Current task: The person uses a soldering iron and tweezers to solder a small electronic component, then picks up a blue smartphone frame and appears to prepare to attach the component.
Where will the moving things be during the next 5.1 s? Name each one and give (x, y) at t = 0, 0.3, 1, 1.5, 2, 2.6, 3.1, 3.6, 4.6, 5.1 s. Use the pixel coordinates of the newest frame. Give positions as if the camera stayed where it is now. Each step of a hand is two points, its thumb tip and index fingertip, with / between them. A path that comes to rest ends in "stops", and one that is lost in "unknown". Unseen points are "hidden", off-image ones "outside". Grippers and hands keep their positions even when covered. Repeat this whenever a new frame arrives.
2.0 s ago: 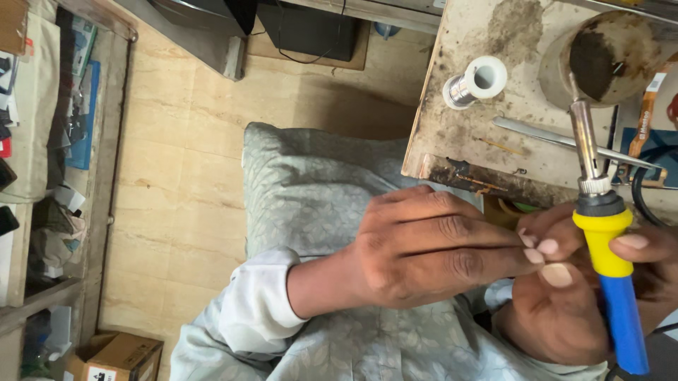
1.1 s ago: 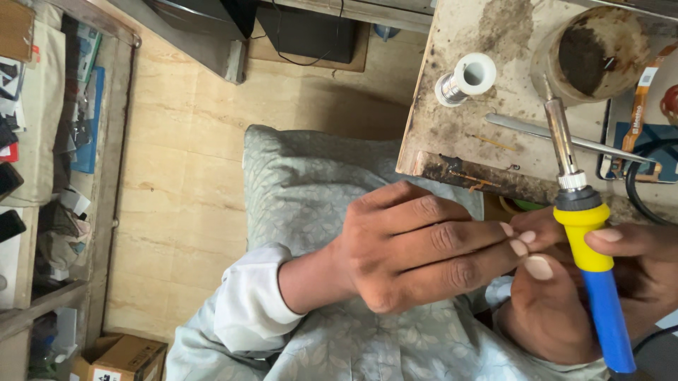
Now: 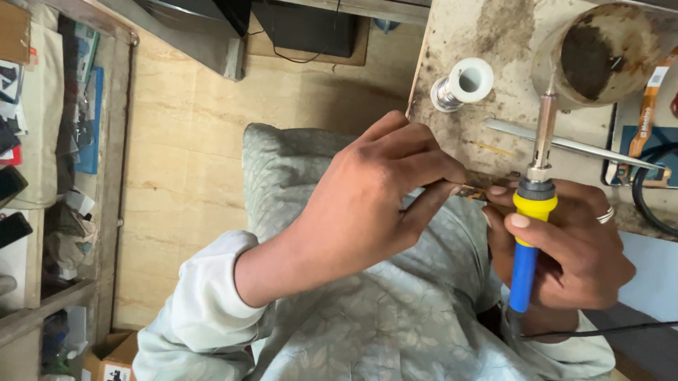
blue and yellow soldering iron: (535, 201) (528, 201) (624, 224) (628, 227) (624, 225) (655, 237) hidden hidden (531, 233) (658, 225)
metal tweezers: (567, 144) (567, 144) (567, 144) (567, 144) (567, 144) (567, 144) (609, 152) (641, 201) (372, 305) (340, 228)
left hand: (443, 194)/(454, 179) (444, 192)/(454, 176) (431, 183)/(438, 173) (420, 181)/(436, 168) (407, 194)/(421, 177) (444, 172)/(448, 159) (555, 132)/(562, 135) (511, 199)/(505, 186) (439, 307)/(437, 280) (407, 230)/(389, 199)
right hand: (489, 198)/(512, 201) (482, 203)/(508, 208) (560, 245)/(614, 233) (563, 245)/(617, 234) (559, 240)/(616, 231) (608, 257)/(652, 246) outside/(662, 281) unknown

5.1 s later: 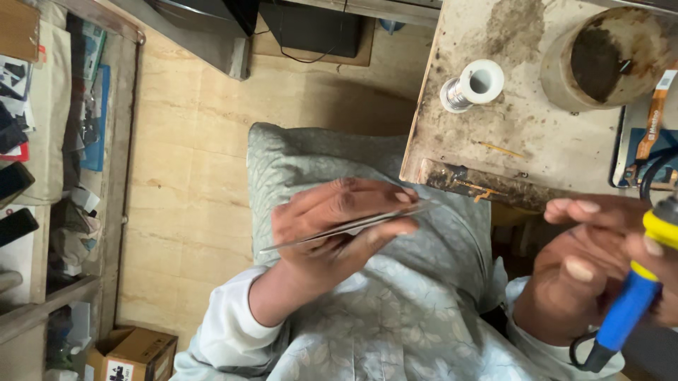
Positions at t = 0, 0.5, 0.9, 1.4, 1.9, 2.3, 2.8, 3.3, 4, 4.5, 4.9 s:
blue and yellow soldering iron: (664, 228) (654, 209) (649, 209) (652, 212) (652, 214) (651, 213) (649, 211) (648, 211) (560, 204) (550, 201) (545, 202)
metal tweezers: (350, 226) (342, 213) (363, 201) (365, 201) (367, 204) (367, 204) (364, 199) (363, 194) (381, 192) stops
small orange flex strip component: (482, 189) (482, 189) (482, 189) (482, 189) (482, 189) (482, 189) (482, 189) (482, 189) (476, 187) (472, 185) (468, 184)
left hand: (415, 229)/(398, 199) (400, 217)/(396, 189) (410, 210)/(407, 180) (411, 201)/(401, 175) (413, 202)/(405, 179) (413, 200)/(407, 178) (410, 199)/(406, 177) (410, 198)/(404, 178) (423, 205)/(422, 183) stops
right hand: (577, 257)/(636, 248) (567, 229)/(619, 218) (560, 233)/(610, 221) (568, 238)/(610, 225) (567, 237)/(615, 225) (570, 242)/(616, 227) (565, 242)/(614, 226) (567, 244)/(613, 226) (489, 206)/(522, 214) (483, 204)/(515, 212) (482, 205)/(511, 210)

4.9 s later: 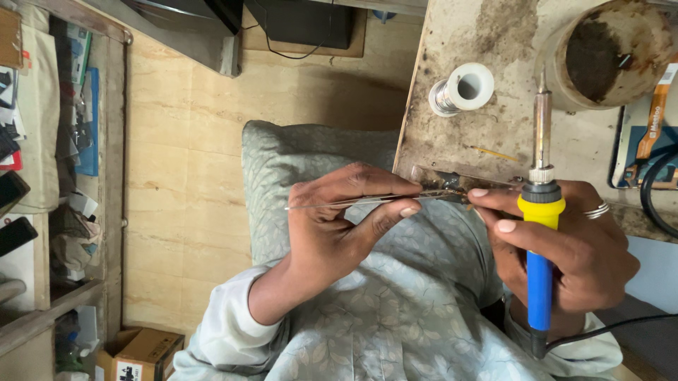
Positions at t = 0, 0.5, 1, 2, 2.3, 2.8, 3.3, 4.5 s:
metal tweezers: (371, 200) (370, 200) (370, 204) (369, 188) stops
right hand: (477, 209)/(507, 216) (471, 203)/(500, 213) (468, 208)/(492, 217) (478, 208)/(500, 210) stops

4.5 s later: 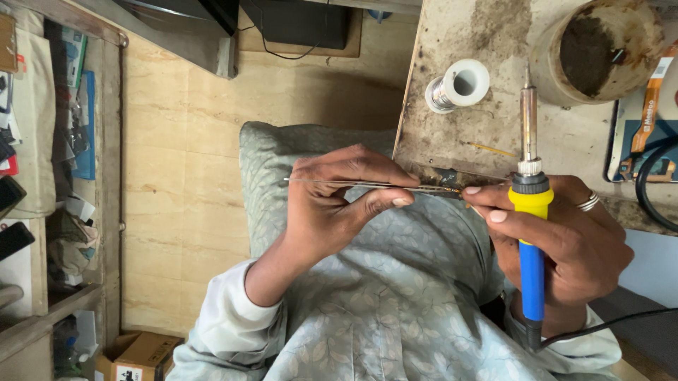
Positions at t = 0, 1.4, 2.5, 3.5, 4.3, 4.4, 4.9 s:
blue and yellow soldering iron: (531, 197) (530, 197) (530, 196) (546, 198) (646, 286) (606, 290) (565, 276)
small orange flex strip component: (453, 190) (454, 190) (454, 191) (464, 194) (477, 196) stops
right hand: (474, 202)/(495, 207) (474, 201)/(496, 207) (476, 201)/(495, 207) (485, 219)/(514, 217) (658, 331)/(636, 272) (633, 331)/(626, 278) (585, 308)/(596, 264)

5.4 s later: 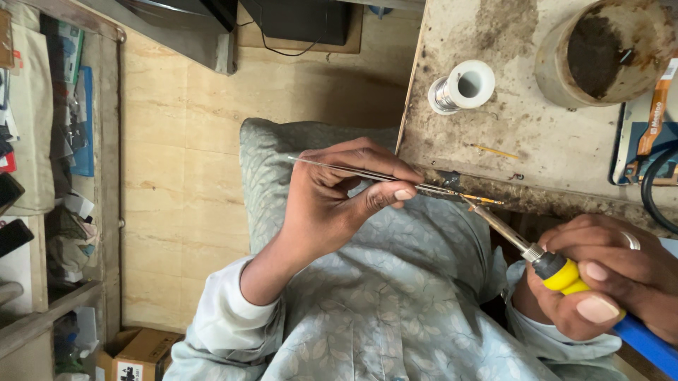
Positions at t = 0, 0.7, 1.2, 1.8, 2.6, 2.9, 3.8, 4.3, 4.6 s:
right hand: (589, 271)/(559, 263) (588, 272)/(557, 263) (586, 273)/(562, 263) (579, 281)/(564, 265) (587, 275)/(560, 263) (587, 274)/(559, 264) (582, 276)/(558, 263) (568, 280)/(555, 264) (582, 285)/(567, 270)

